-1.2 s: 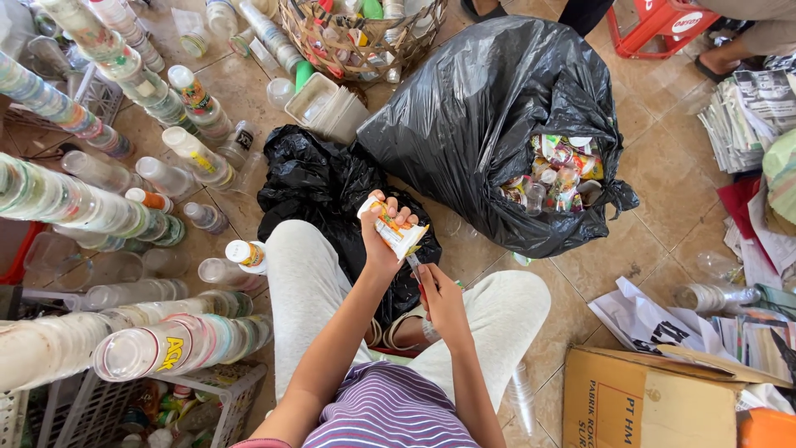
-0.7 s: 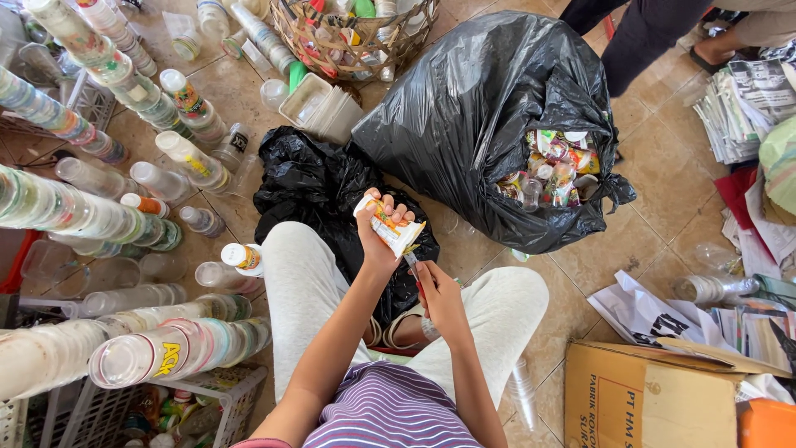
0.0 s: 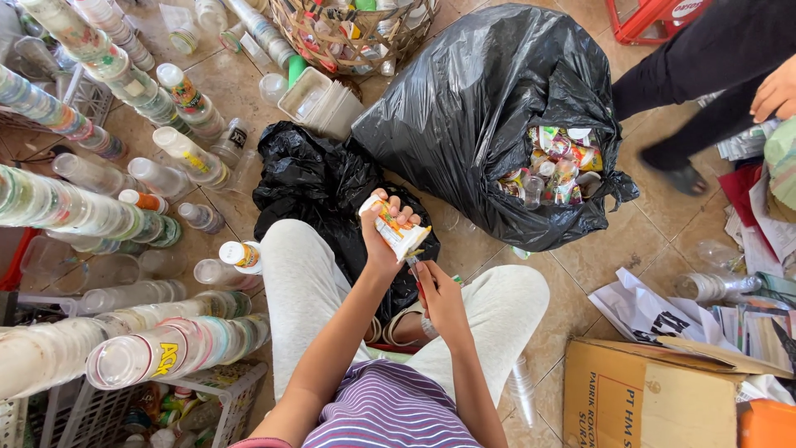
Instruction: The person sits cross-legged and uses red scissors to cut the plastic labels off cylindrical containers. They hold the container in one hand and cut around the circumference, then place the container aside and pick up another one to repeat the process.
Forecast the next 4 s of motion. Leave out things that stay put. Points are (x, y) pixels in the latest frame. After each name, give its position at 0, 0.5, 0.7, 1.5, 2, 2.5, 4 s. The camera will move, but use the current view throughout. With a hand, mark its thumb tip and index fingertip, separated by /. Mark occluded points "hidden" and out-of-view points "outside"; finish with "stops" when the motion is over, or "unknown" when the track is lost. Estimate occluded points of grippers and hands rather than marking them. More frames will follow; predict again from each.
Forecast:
white plastic cup with orange label: (394, 228) (399, 228) (400, 230) (358, 200) (378, 204) (390, 215) (376, 230)
red-handled cutter: (419, 283) (420, 282) (420, 283) (414, 252) (431, 246) (440, 239) (431, 257)
left hand: (376, 207)/(377, 198) (380, 207)/(382, 199) (381, 206)/(383, 198) (332, 197)/(342, 188) (357, 197)/(378, 190) (380, 213)/(399, 201) (410, 247)/(385, 213)
right hand: (421, 267)/(408, 274) (413, 258)/(409, 276) (413, 257)/(412, 281) (392, 253)/(410, 241) (428, 221)/(424, 218) (421, 219)/(430, 215) (421, 234)/(428, 237)

